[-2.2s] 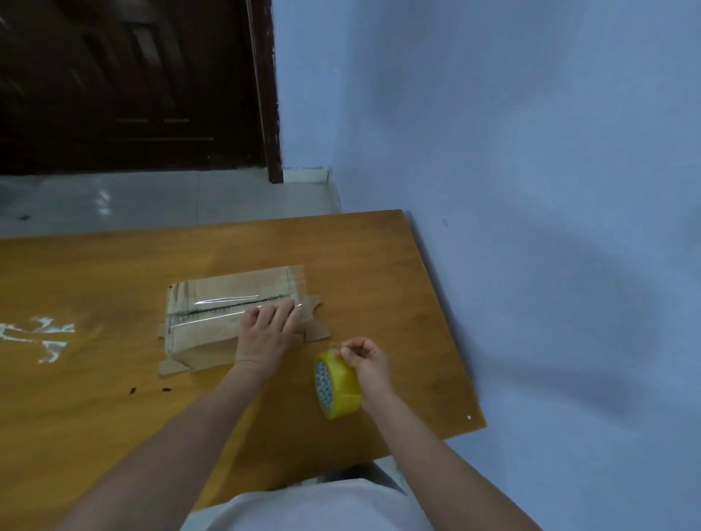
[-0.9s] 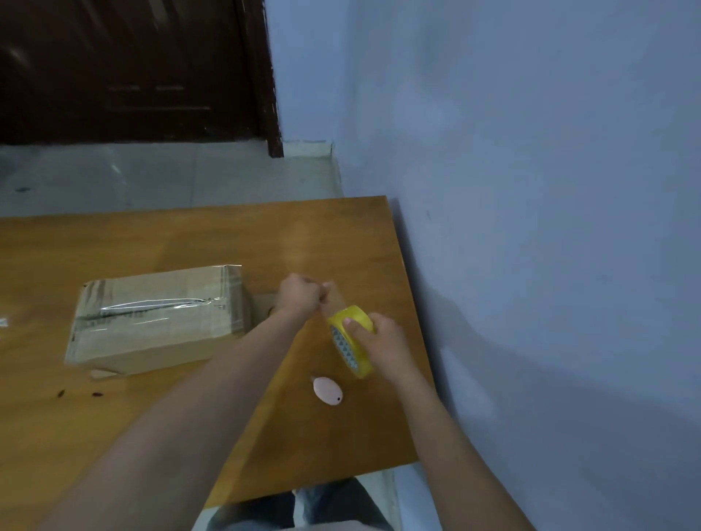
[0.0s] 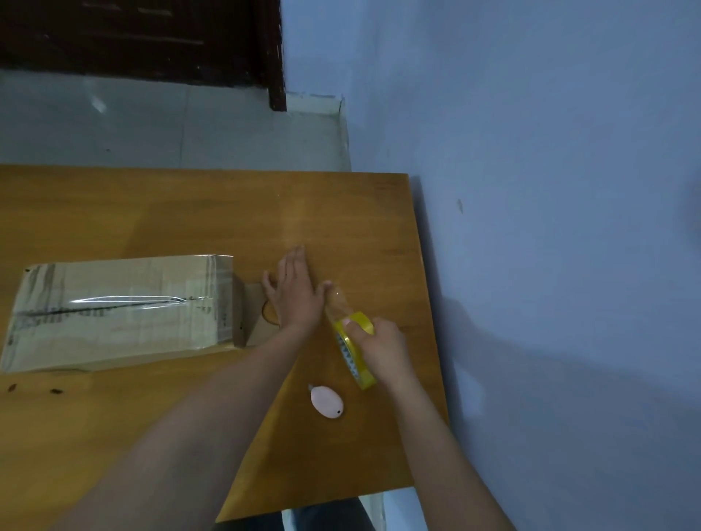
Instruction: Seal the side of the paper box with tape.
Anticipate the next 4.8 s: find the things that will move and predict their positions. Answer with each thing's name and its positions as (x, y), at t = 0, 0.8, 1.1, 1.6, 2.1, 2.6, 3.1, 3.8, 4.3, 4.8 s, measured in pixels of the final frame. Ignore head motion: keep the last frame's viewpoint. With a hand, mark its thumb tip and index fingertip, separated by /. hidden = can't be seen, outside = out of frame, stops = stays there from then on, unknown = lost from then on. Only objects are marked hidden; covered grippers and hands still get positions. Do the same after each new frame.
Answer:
brown cardboard box: (126, 312) (126, 312) (126, 312) (151, 314) (142, 313) stops
yellow tape roll: (355, 349) (345, 338) (336, 345) (322, 348) stops
left hand: (325, 277)/(299, 246) (311, 299)/(313, 262) (304, 269)/(316, 238) (162, 284)/(164, 244) (164, 289)/(158, 241) stops
right hand: (344, 317)/(355, 340) (344, 297)/(360, 318) (340, 297)/(365, 294) (231, 291)/(251, 275) (197, 324)/(222, 278) (195, 352)/(209, 303) (201, 296)/(216, 281) (241, 311)/(219, 315) (241, 284)/(243, 274) (224, 261)/(230, 257)

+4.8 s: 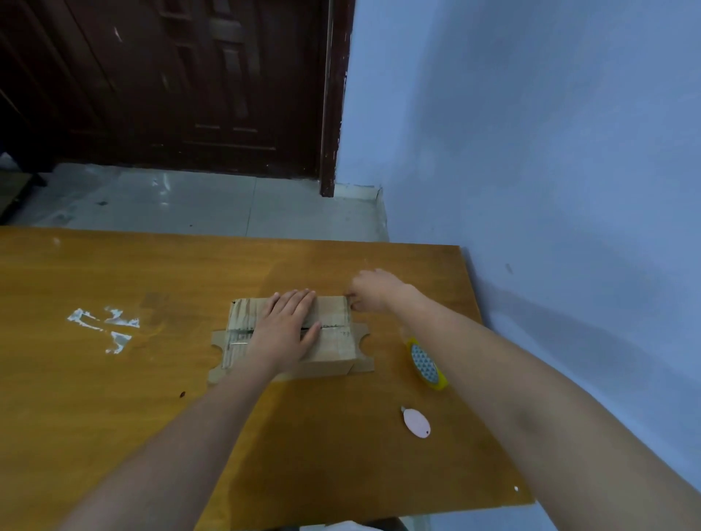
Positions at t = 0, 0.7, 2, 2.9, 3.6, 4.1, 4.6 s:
brown cardboard box: (291, 337) (290, 337) (294, 336) (292, 335) (292, 335) (290, 348) (277, 339)
left hand: (319, 319)/(311, 287) (318, 318)/(312, 287) (319, 319)/(311, 288) (318, 319)/(310, 289) (318, 318)/(312, 287) (306, 329)/(310, 294) (198, 339)/(184, 341)
right hand: (351, 301)/(351, 299) (355, 298)/(361, 304) (374, 360)/(365, 332) (363, 385)/(372, 372) (360, 344)/(368, 348) (326, 316)/(336, 294) (303, 325)/(320, 317)

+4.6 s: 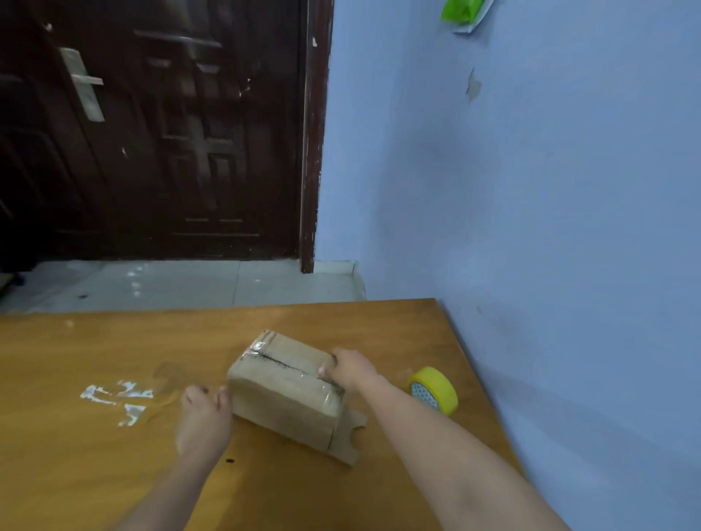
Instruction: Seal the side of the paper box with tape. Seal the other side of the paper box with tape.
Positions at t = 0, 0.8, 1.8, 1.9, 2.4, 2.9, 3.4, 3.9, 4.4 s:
brown cardboard box: (290, 391) (302, 383) (288, 379) (283, 378) (279, 377) (268, 374) stops
yellow tape roll: (433, 393) (433, 393) (433, 393) (433, 393) (433, 393) (433, 393) (436, 396) (439, 397) (443, 403)
left hand: (224, 391)/(208, 397) (299, 383)/(280, 375) (290, 397)/(301, 331) (274, 395)/(300, 330) (319, 358)/(319, 334) (400, 384)/(394, 367) (426, 395)/(409, 369) (429, 390)/(420, 376) (428, 381)/(423, 386)
right hand: (317, 369)/(330, 363) (309, 382)/(329, 361) (322, 381)/(313, 386) (342, 368)/(335, 373) (429, 333)/(430, 338) (429, 358)/(435, 370) (407, 367)/(416, 379) (418, 373)/(416, 382) (419, 369)/(414, 384)

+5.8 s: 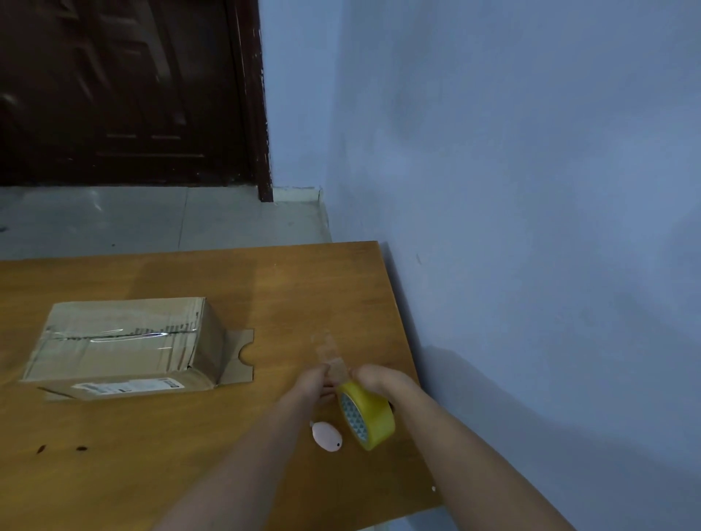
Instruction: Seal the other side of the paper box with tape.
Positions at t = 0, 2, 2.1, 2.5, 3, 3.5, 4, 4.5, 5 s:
yellow tape roll: (366, 414) (341, 365) (339, 368) (345, 344) (319, 321) (248, 356) (172, 367) (146, 386) (157, 387)
right hand: (358, 373)/(360, 381) (331, 349)/(352, 369) (330, 352)/(354, 369) (336, 340)/(355, 359) (308, 321)/(321, 342) (228, 342)/(234, 336) (151, 343)/(149, 358) (117, 368)/(124, 373) (130, 369)/(138, 369)

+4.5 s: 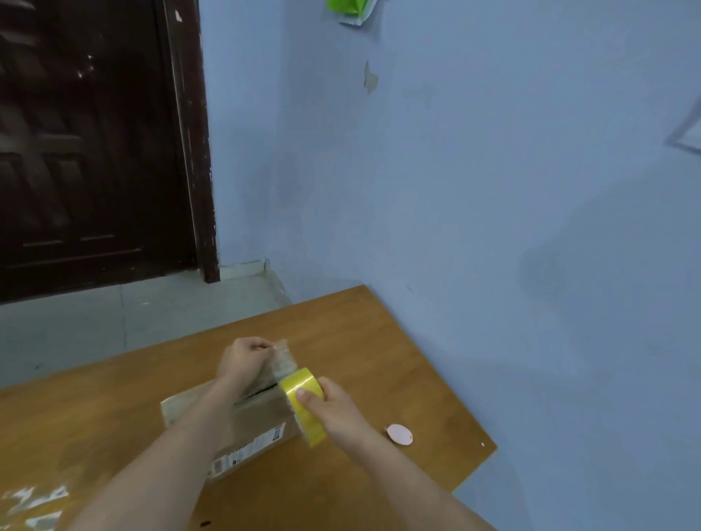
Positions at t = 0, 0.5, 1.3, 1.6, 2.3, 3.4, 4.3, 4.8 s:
yellow tape roll: (305, 406) (308, 407) (306, 405) (304, 405) (319, 408) (346, 408) (351, 410) (358, 414)
left hand: (274, 349)/(276, 351) (274, 352)/(274, 355) (272, 350)/(270, 362) (273, 354)/(273, 363) (275, 358)/(281, 357) (293, 346)/(298, 345) (287, 339)/(287, 338) (291, 332)/(292, 334)
right hand: (296, 390)/(297, 395) (305, 388)/(304, 390) (309, 384)/(303, 396) (305, 391)/(294, 402) (318, 397)/(312, 417) (344, 368)/(379, 399) (353, 401)/(369, 422) (358, 401)/(373, 422)

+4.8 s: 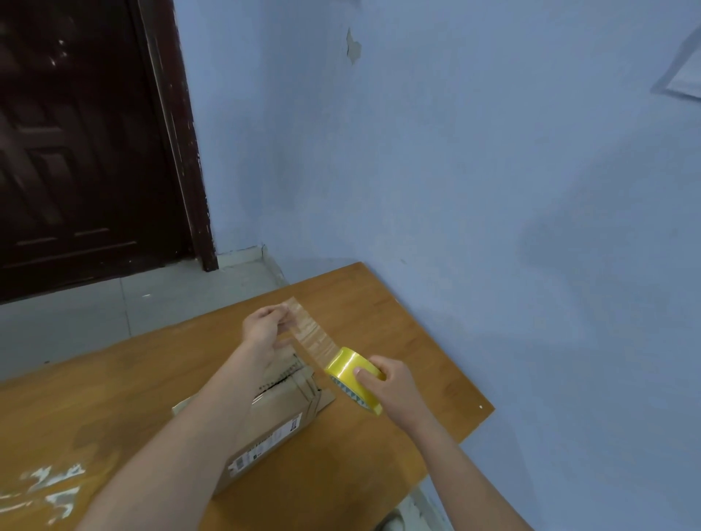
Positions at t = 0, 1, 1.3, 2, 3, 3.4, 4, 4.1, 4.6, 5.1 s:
yellow tape roll: (356, 381) (356, 402) (364, 412) (349, 428) (345, 428) (344, 431) (340, 436) (338, 436) (327, 427) (325, 424)
left hand: (287, 308)/(287, 310) (274, 319)/(284, 326) (277, 312)/(282, 318) (275, 322)/(277, 330) (273, 325)/(274, 332) (273, 324)/(276, 335) (273, 330)/(275, 342) (275, 333)/(274, 342) (269, 352)/(262, 359) (263, 342)/(259, 346)
right hand: (354, 368)/(370, 387) (345, 371)/(362, 390) (350, 385)/(372, 403) (346, 406)/(360, 420) (345, 396)/(346, 417) (344, 400)/(341, 419) (335, 406)/(337, 422) (333, 406)/(334, 412) (322, 400)/(328, 399) (321, 402)/(323, 411)

